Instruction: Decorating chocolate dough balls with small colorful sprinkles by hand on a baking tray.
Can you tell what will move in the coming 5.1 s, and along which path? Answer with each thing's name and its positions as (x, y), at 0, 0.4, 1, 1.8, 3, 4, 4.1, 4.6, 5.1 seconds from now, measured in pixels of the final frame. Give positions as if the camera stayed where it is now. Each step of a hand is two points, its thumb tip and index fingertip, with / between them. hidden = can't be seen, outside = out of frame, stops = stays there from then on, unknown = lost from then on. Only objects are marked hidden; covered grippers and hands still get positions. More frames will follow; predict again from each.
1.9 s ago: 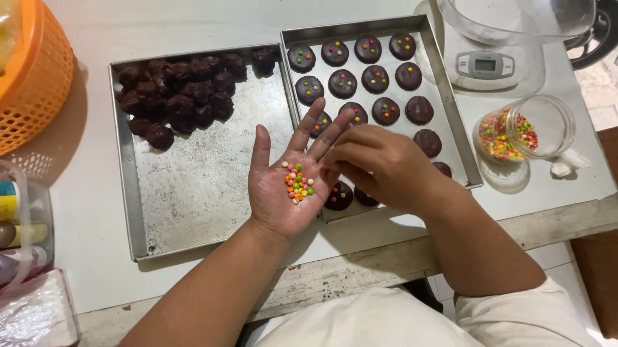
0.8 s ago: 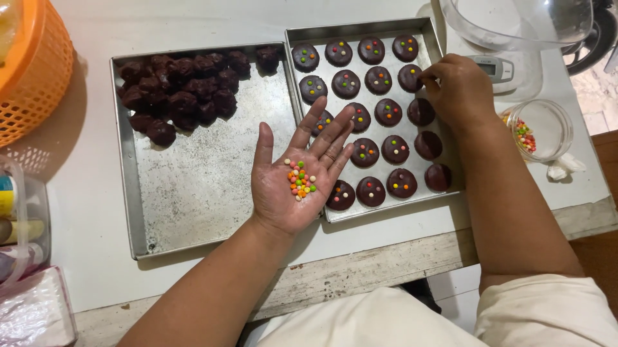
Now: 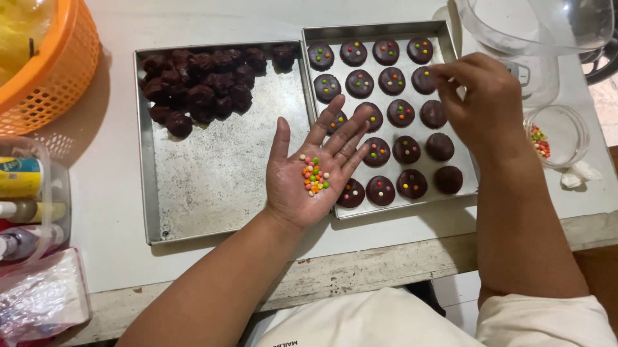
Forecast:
left hand: (283, 116)/(341, 99) (283, 119)/(343, 100) (290, 120)/(348, 103) (286, 117)/(343, 98) (287, 119)/(345, 101) (313, 126)/(357, 109) (310, 125)/(351, 104) (296, 119)/(350, 102) (297, 120)/(349, 103)
right hand: (437, 80)/(431, 70) (339, 175)/(335, 171) (332, 177)/(331, 172) (433, 77)/(439, 75) (438, 78)/(431, 68) (351, 157)/(348, 153) (393, 126)/(394, 119) (447, 105)/(447, 103) (447, 110)/(445, 108)

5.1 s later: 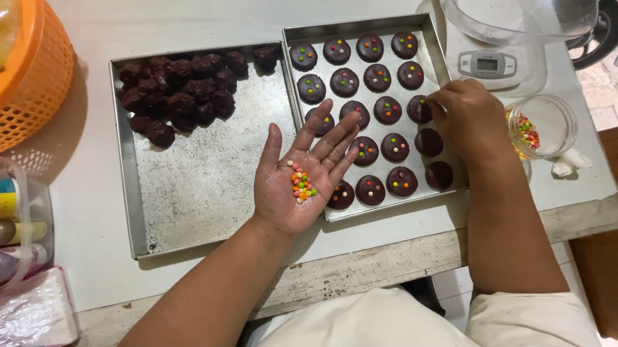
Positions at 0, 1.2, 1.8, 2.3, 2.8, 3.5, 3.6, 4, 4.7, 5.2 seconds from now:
left hand: (276, 122)/(329, 103) (273, 123)/(332, 104) (283, 125)/(344, 108) (274, 125)/(334, 106) stops
right hand: (433, 103)/(431, 101) (369, 151)/(362, 144) (336, 168)/(311, 176) (383, 135)/(380, 132) (440, 107)/(439, 106) (446, 115)/(439, 110) (445, 116)/(435, 112) (453, 108)/(442, 99) (321, 186)/(317, 183) (327, 177)/(314, 176)

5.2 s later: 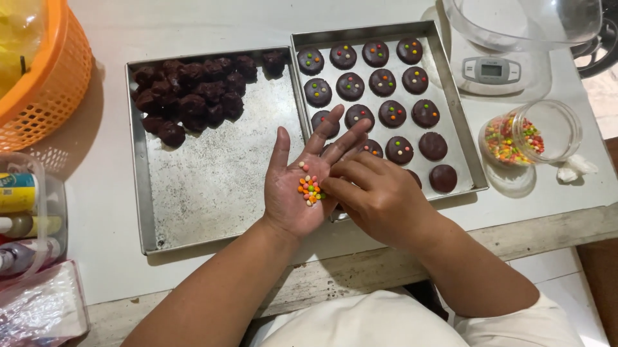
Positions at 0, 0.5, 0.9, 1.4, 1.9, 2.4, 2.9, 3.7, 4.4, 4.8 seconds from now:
handful of colorful sprinkles: (310, 189) (306, 187) (305, 188) (306, 188) (306, 189) (301, 185) (312, 189) (320, 197) (302, 184) (302, 184)
left hand: (282, 127)/(341, 109) (278, 127)/(336, 106) (277, 127)/(335, 106) (276, 127)/(334, 106) (277, 127)/(335, 108) (268, 125)/(324, 102) (283, 127)/(345, 106) (300, 133)/(359, 121) (271, 124)/(327, 101) (272, 124)/(325, 102)
right hand: (335, 180)/(322, 180) (438, 107)/(442, 107) (432, 114)/(437, 113) (449, 118)/(439, 116) (478, 109)/(462, 102) (344, 209)/(326, 201) (369, 177)/(362, 167) (336, 181)/(325, 177) (444, 132)/(446, 131) (440, 134)/(444, 136)

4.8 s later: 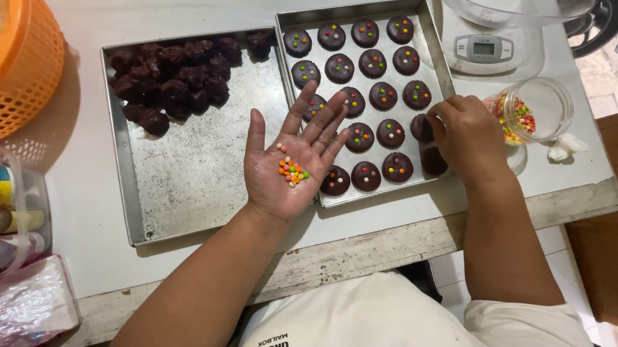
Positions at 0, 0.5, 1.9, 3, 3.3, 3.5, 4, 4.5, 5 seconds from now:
handful of colorful sprinkles: (292, 171) (293, 170) (302, 176) (279, 163) (281, 163) (281, 163) (284, 165) (290, 170) (297, 173)
left hand: (257, 109)/(313, 84) (257, 107)/(314, 84) (270, 110)/(334, 90) (236, 102)/(293, 72) (240, 103)/(297, 75) (241, 103)/(296, 75) (245, 104)/(301, 78) (254, 105)/(314, 80) (263, 108)/(328, 85)
right hand: (433, 116)/(436, 119) (449, 120)/(435, 116) (318, 178)/(318, 174) (445, 124)/(444, 122) (445, 126)/(445, 125) (446, 128)/(441, 129) (454, 137)/(438, 129) (442, 117)/(435, 111) (322, 173)/(317, 171)

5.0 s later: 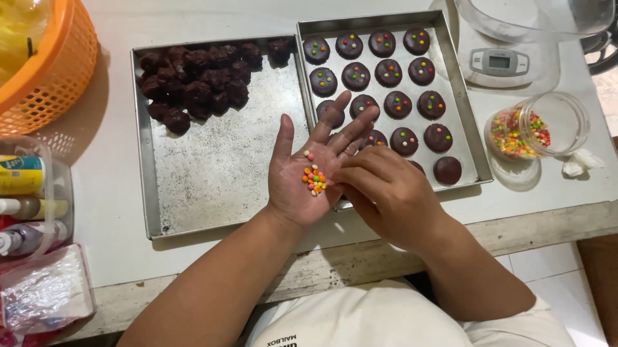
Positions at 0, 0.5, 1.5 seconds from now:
right hand: (339, 179)/(335, 177) (331, 178)/(327, 179) (439, 146)/(445, 144)

